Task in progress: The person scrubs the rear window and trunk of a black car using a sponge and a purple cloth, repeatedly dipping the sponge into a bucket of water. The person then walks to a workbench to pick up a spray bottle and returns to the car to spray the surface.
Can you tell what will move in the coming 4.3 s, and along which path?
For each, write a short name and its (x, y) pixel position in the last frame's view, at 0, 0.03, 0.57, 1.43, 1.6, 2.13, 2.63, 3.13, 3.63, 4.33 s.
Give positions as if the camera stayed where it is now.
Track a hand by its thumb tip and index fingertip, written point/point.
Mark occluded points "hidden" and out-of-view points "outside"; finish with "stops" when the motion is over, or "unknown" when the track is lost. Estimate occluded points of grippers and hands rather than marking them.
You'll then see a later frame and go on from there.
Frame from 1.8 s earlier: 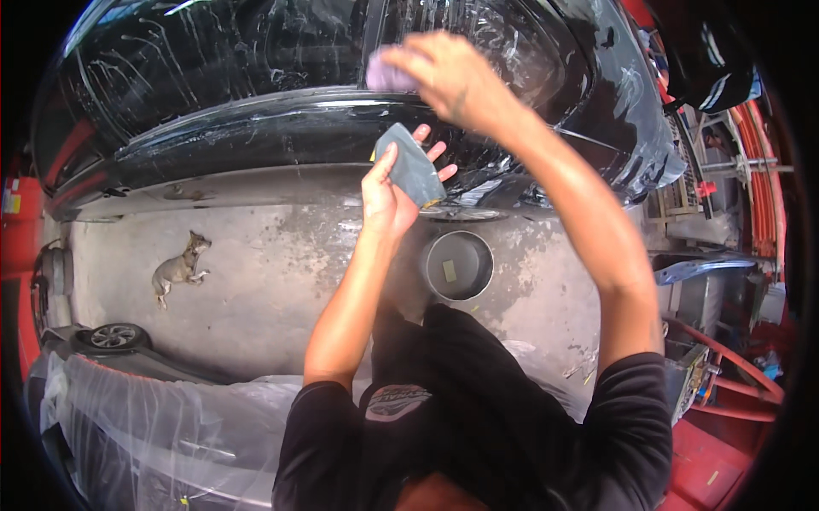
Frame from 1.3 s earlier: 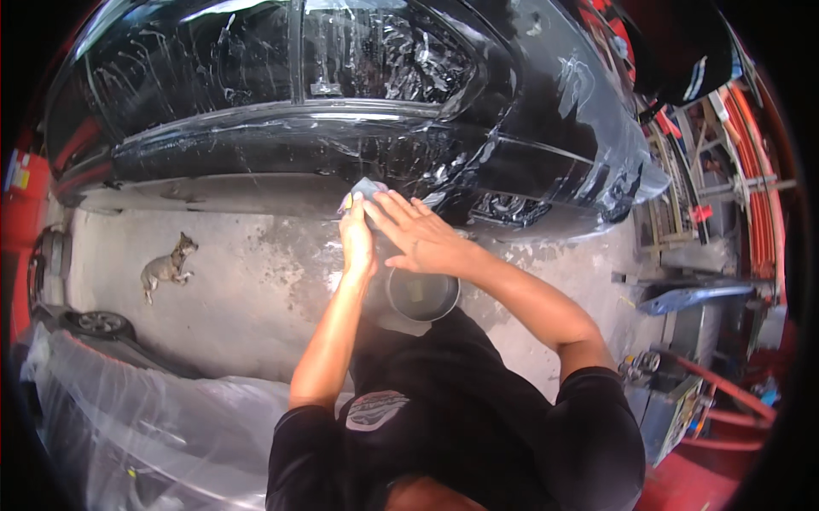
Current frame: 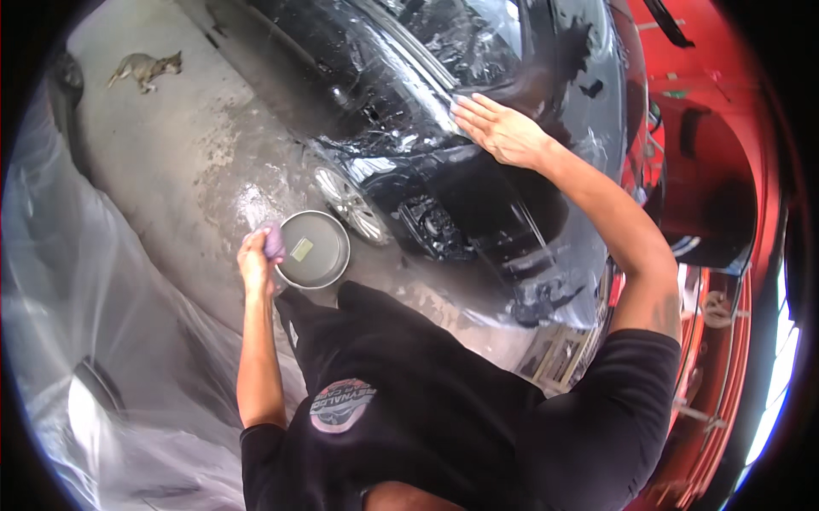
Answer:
grey and yellow sanding sponge: (458, 105) (456, 106) (461, 115) (492, 121) (468, 115) (469, 112) (493, 115) (521, 114) (470, 121) (332, 239)
purple cloth: (271, 241) (278, 241) (312, 251) (310, 261) (323, 249) (331, 260) (337, 250) (328, 276) (325, 267) (316, 278)
left hand: (259, 230)/(267, 230) (264, 232)/(272, 231) (301, 246)/(309, 243) (298, 252)/(305, 250) (308, 241)/(317, 240) (318, 251)/(326, 252) (322, 244)/(329, 243) (316, 262)/(325, 262) (315, 260)/(318, 256) (310, 272)/(305, 267)
right hand: (489, 140)/(467, 116) (490, 140)/(468, 116) (490, 128)/(465, 112) (517, 127)/(488, 108) (493, 119)/(464, 102) (499, 120)/(470, 102) (516, 120)/(484, 102) (541, 116)/(508, 101) (500, 127)/(474, 108) (336, 244)/(330, 229)

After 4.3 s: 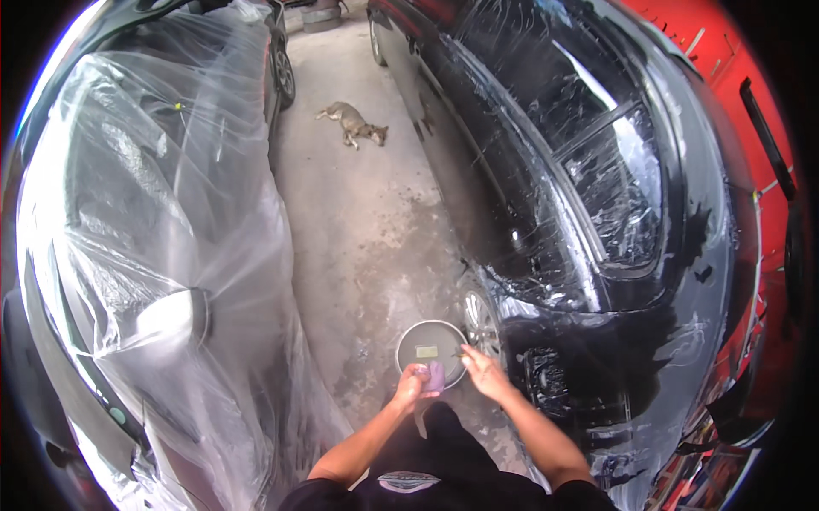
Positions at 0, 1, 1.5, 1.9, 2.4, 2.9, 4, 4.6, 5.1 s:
grey and yellow sanding sponge: (466, 354) (446, 365) (501, 368) (605, 366) (668, 358) (669, 407) (673, 377) (524, 429) (420, 468)
purple cloth: (433, 377) (429, 368) (435, 372) (583, 326) (698, 203) (610, 12) (696, 120) (654, 364) (699, 275)
left hand: (431, 370)/(429, 364) (428, 369)/(422, 368) (437, 358)/(439, 359) (586, 343)/(591, 323) (690, 230)/(707, 220) (618, 21)/(619, 15) (710, 144)/(710, 137) (634, 382)/(643, 401) (678, 280)/(696, 287)
right hand: (467, 359)/(468, 345) (436, 364)/(440, 358) (453, 367)/(452, 361) (605, 384)/(609, 367) (674, 370)/(673, 357) (674, 418)/(673, 412) (678, 387)/(678, 382) (525, 441)/(528, 433) (423, 473)/(426, 467)

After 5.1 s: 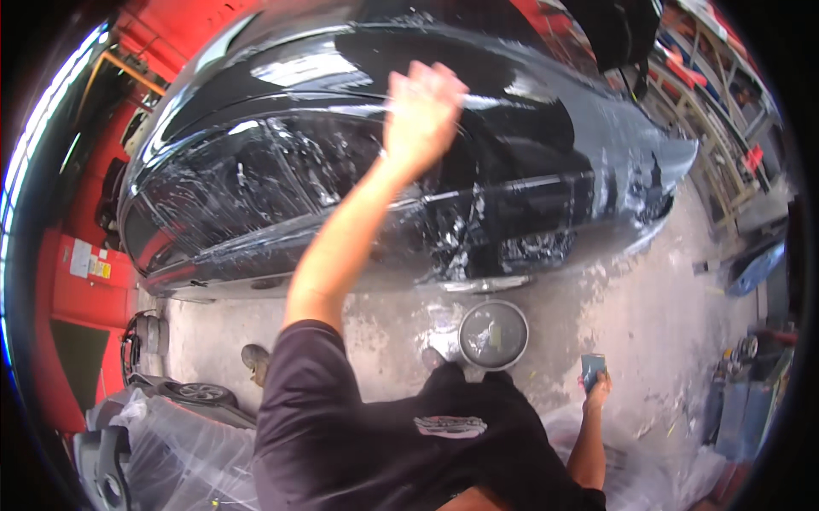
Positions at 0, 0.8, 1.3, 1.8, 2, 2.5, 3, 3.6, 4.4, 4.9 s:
grey and yellow sanding sponge: (594, 372) (570, 368) (559, 341) (541, 357) (553, 358) (588, 403) (599, 407) (583, 403) (553, 443) (571, 430)
purple cloth: (442, 83) (321, 223) (232, 252) (290, 235) (350, 203) (515, 98) (649, 150) (543, 175) (667, 150) (634, 200)
left hand: (444, 111)/(453, 89) (334, 242)/(333, 221) (245, 251)/(235, 244) (303, 244)/(302, 229) (350, 216)/(357, 203) (518, 101)/(528, 79) (650, 157)/(660, 149) (538, 191)/(562, 176) (680, 152)/(678, 143) (624, 203)/(632, 206)
right hand: (600, 370)/(595, 365) (577, 366)/(574, 363) (561, 339)/(567, 333) (546, 363)/(551, 357) (557, 365)/(563, 358) (593, 403)/(589, 402) (605, 410)/(600, 410) (589, 406)/(584, 406) (559, 447)/(556, 444) (577, 435)/(572, 433)

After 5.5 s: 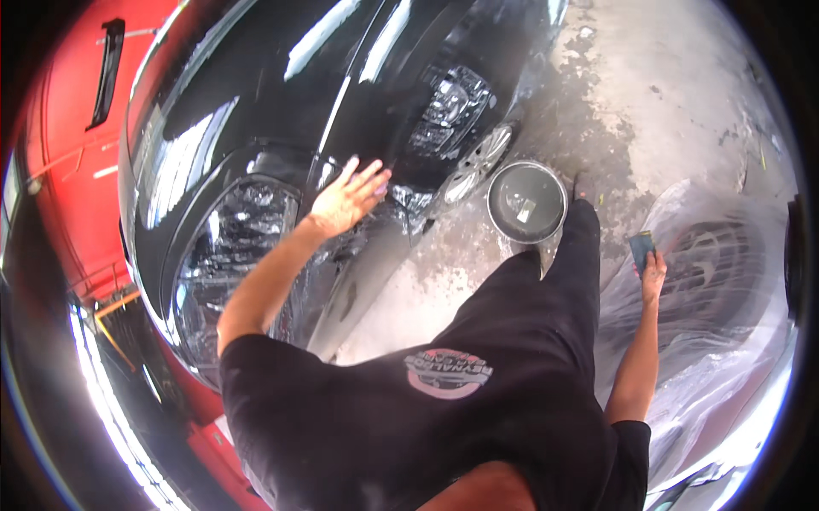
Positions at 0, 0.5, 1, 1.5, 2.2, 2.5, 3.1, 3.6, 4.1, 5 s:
grey and yellow sanding sponge: (642, 250) (655, 272) (658, 243) (638, 263) (659, 276) (649, 256) (639, 223) (575, 215) hidden hidden
purple cloth: (379, 188) (467, 8) (439, 60) (412, 117) (472, 80) (492, 69) (502, 166) (503, 233) hidden hidden
left hand: (368, 207)/(384, 190) (478, 10)/outside (423, 127)/(437, 114) (405, 137)/(422, 115) (481, 93)/(492, 82) (495, 56)/(508, 43) (458, 177)/(456, 171) (500, 222)/(506, 210) (488, 241)/(488, 244) unknown
right hand: (651, 254)/(648, 254) (664, 277)/(664, 273) (667, 245)/(663, 247) (646, 267)/(648, 264) (667, 279)/(662, 278) (658, 259)/(654, 257) (643, 226)/(644, 219) (569, 227)/(574, 206) (671, 247)/(673, 241) (758, 133)/(758, 130)

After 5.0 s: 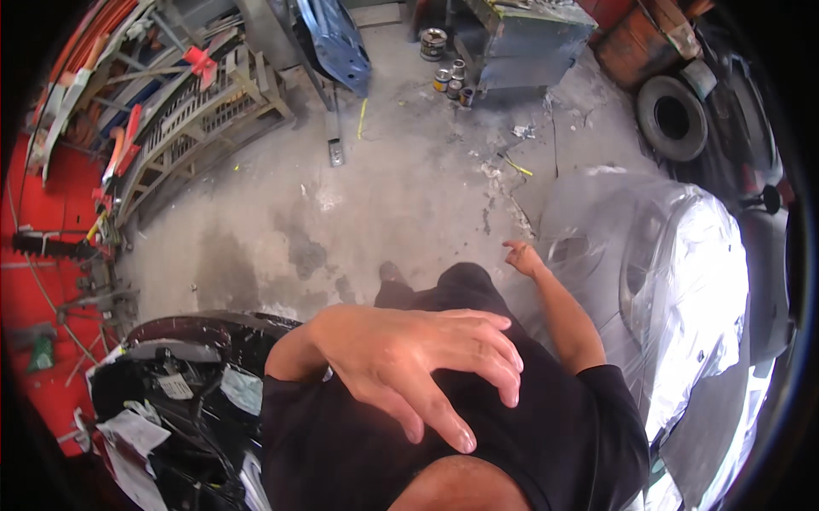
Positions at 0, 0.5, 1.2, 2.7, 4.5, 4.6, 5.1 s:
metal bottle with black cap: hidden hidden outside (495, 171) outside outside outside
left hand: (427, 441)/(465, 448) outside/(445, 2) (397, 21)/(398, 20) (483, 122)/(485, 128) outside outside outside
right hand: (506, 258)/(504, 248) (503, 219)/(505, 220) outside (500, 151)/(515, 187) outside outside outside

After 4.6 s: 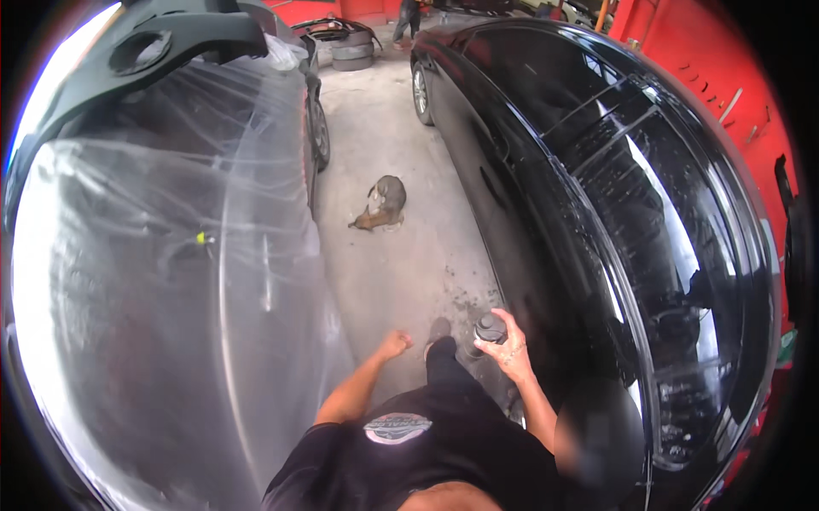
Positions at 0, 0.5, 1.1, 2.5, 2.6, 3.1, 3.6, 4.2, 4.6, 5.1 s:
metal bottle with black cap: (486, 333) (421, 183) (430, 100) (392, 38) (390, 37) (383, 29) (390, 22) (408, 27) (416, 29) (426, 33)
left hand: (410, 340)/(409, 341) (355, 298)/(360, 297) (378, 127)/(378, 128) outside outside outside outside outside/(392, 0) (367, 54)/(364, 56) (383, 46)/(385, 47)
right hand: (477, 344)/(493, 313) (422, 187)/(422, 165) (425, 96)/(432, 89) (388, 35)/(394, 32) (386, 34)/(392, 31) (381, 27)/(383, 24) (388, 20)/(393, 16) (405, 25)/(410, 23) (414, 27)/(419, 25) (425, 31)/(431, 29)

